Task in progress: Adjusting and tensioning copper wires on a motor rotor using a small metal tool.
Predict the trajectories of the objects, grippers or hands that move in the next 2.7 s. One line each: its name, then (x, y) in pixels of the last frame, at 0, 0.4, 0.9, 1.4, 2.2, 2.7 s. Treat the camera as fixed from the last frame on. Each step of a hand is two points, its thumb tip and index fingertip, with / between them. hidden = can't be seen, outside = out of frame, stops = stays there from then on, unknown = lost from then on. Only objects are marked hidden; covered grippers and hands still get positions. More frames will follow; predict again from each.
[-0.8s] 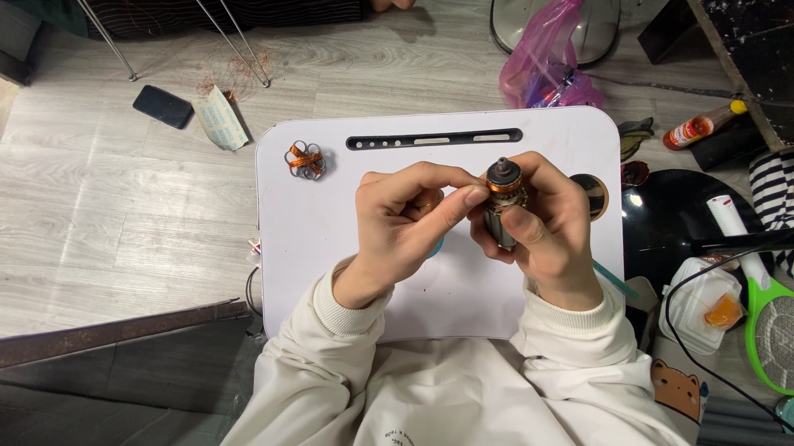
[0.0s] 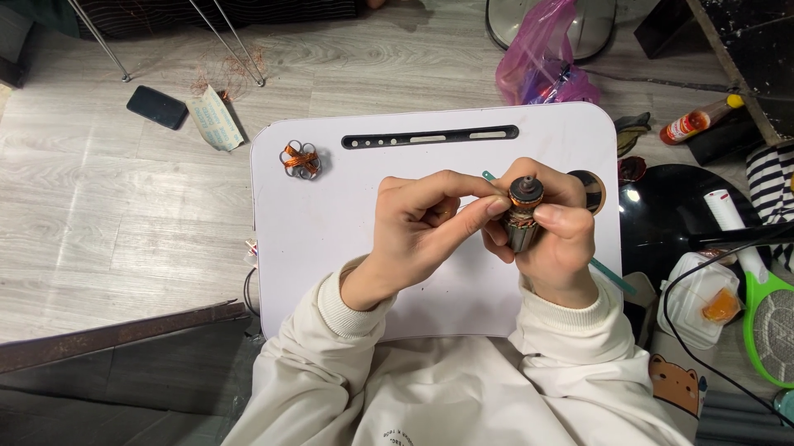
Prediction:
motor rotor with copper windings: (522, 213) (520, 207) (507, 193) (519, 207) (523, 214) (523, 216)
left hand: (498, 203)/(501, 196) (490, 198)/(494, 191) (485, 192)/(487, 185) (492, 201)/(494, 195) (495, 206)/(496, 200) (493, 208)/(494, 202)
right hand: (536, 216)/(503, 217) (493, 219)/(513, 187) (496, 197)/(485, 187) (531, 204)/(501, 203) (531, 221)/(500, 214) (530, 221)/(501, 216)

